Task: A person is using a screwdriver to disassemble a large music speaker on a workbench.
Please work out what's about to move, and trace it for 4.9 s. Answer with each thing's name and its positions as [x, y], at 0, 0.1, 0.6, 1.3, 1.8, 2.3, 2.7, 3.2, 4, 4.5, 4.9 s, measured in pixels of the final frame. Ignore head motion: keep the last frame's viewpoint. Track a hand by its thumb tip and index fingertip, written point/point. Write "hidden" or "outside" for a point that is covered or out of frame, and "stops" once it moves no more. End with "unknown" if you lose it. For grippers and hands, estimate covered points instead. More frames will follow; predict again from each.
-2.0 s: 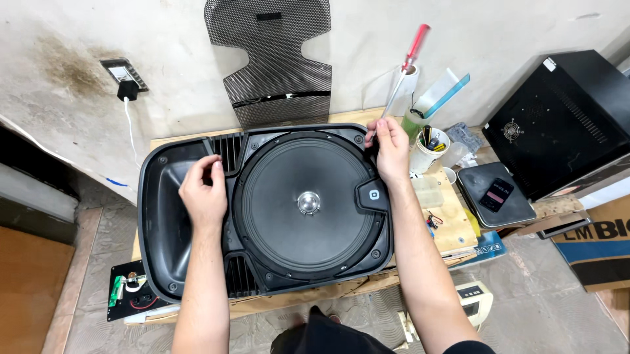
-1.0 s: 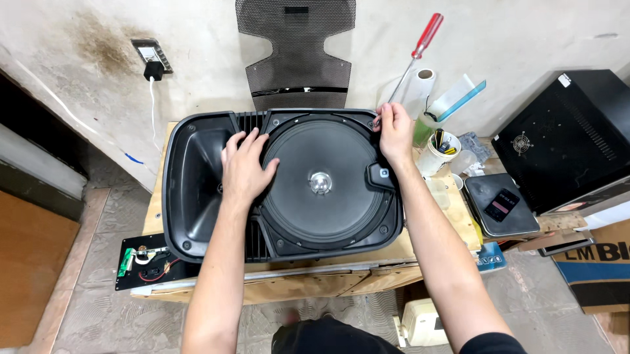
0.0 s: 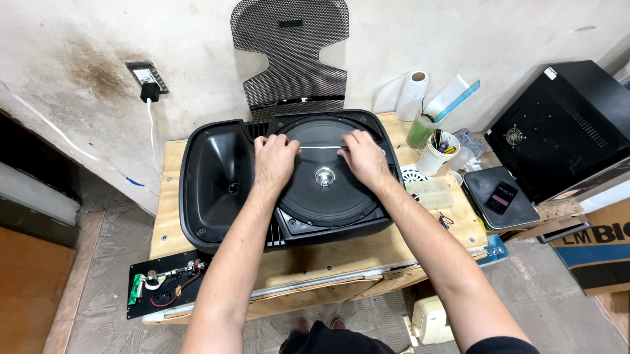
red-handled screwdriver: [301, 148] [297, 148] [295, 146] [288, 148] [287, 147] [287, 147] [287, 147] [287, 147] [299, 146] stops
left hand: [300, 152]/[296, 150] [295, 152]/[289, 150] [295, 150]/[290, 149] [301, 153]/[297, 153] [300, 152]/[296, 152] [303, 152]/[298, 152] [304, 152]/[299, 152] [307, 151]/[303, 151] [391, 192]/[380, 184] stops
right hand: [337, 153]/[340, 150] [338, 150]/[342, 142] [326, 177]/[315, 181] [324, 180]/[318, 183] [327, 184]/[322, 183] [329, 182]/[321, 181] [332, 183]/[327, 181] [339, 182]/[334, 177] [435, 219]/[430, 214] [414, 218]/[410, 215] [412, 216]/[408, 214]

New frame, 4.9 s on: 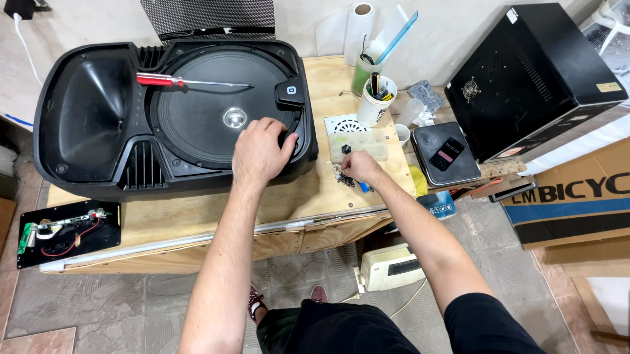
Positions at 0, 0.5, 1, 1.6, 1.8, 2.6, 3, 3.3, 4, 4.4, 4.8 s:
red-handled screwdriver: [193, 83] [193, 83] [193, 83] [195, 80] [174, 63] [161, 136] [221, 173] [213, 171] [210, 215] [222, 214] [249, 209]
left hand: [293, 136]/[284, 133] [294, 136]/[285, 133] [280, 127]/[278, 124] [186, 84]/[187, 84] [186, 94]/[185, 85] [166, 156]/[168, 140] [201, 156]/[211, 146] [204, 159]/[217, 157] [213, 163]/[216, 160] [207, 158]/[209, 158] [197, 158]/[197, 158]
right hand: [343, 171]/[341, 169] [340, 170]/[341, 169] [311, 116]/[312, 116] [236, 120]/[237, 119] [193, 121]/[196, 96] [183, 150]/[177, 129] [233, 181]/[241, 169] [225, 175]/[236, 173] [216, 237]/[227, 230] [219, 222]/[239, 228] [251, 236]/[266, 231]

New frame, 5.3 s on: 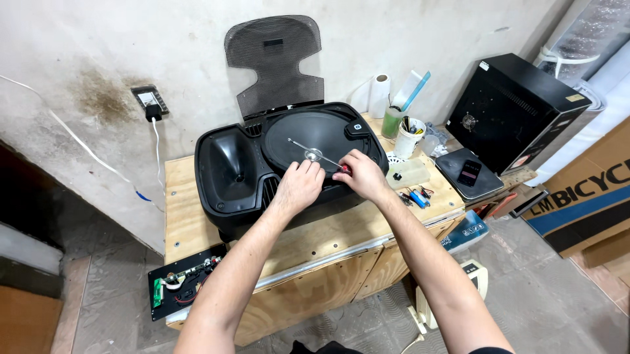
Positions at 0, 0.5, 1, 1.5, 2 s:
red-handled screwdriver: [321, 157] [319, 167] [306, 174] [259, 179] [219, 184]
round black woofer driver: [311, 143] [311, 143] [293, 144] [255, 129] [216, 144]
left hand: [320, 176]/[319, 173] [312, 181]/[314, 164] [291, 175]/[290, 169] [248, 170]/[254, 159] [225, 188]/[219, 171]
right hand: [335, 175]/[340, 165] [331, 181]/[338, 171] [311, 176]/[320, 171] [281, 159]/[282, 160] [241, 185]/[238, 173]

